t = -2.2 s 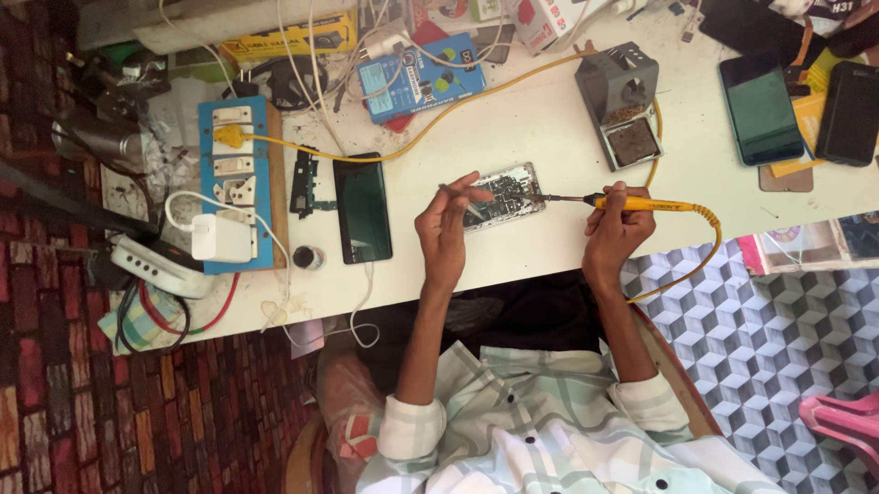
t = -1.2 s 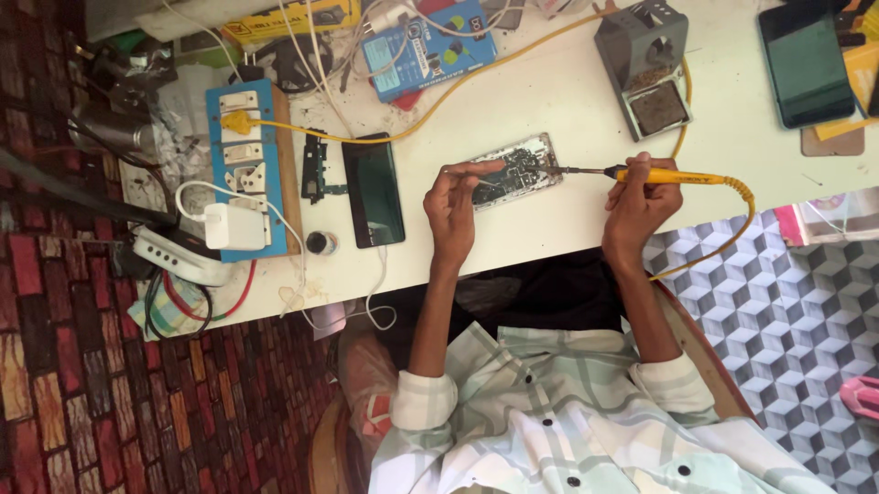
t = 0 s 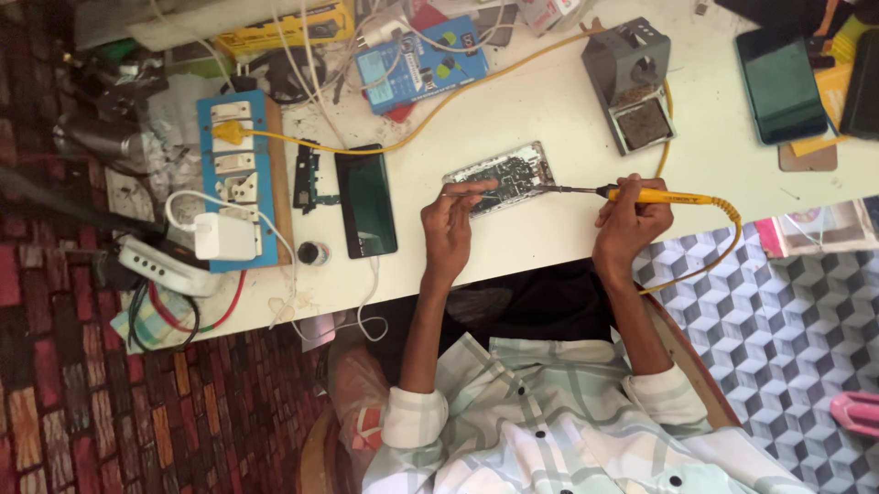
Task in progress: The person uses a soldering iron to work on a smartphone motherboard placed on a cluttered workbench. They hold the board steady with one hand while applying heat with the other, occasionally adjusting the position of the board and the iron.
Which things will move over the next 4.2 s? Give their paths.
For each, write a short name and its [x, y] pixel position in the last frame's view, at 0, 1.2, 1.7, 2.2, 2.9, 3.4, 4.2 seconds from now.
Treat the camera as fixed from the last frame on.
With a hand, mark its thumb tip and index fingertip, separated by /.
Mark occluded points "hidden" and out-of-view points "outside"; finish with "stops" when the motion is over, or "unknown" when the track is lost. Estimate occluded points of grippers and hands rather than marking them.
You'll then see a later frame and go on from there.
thin metal tweezers: [471, 193] [444, 172] [473, 183] stops
left hand: [472, 193]/[482, 186] [439, 165]/[446, 157] [474, 179]/[481, 175] [470, 186]/[481, 184] [469, 181]/[481, 180] [475, 183]/[490, 184] [481, 187]/[484, 182]

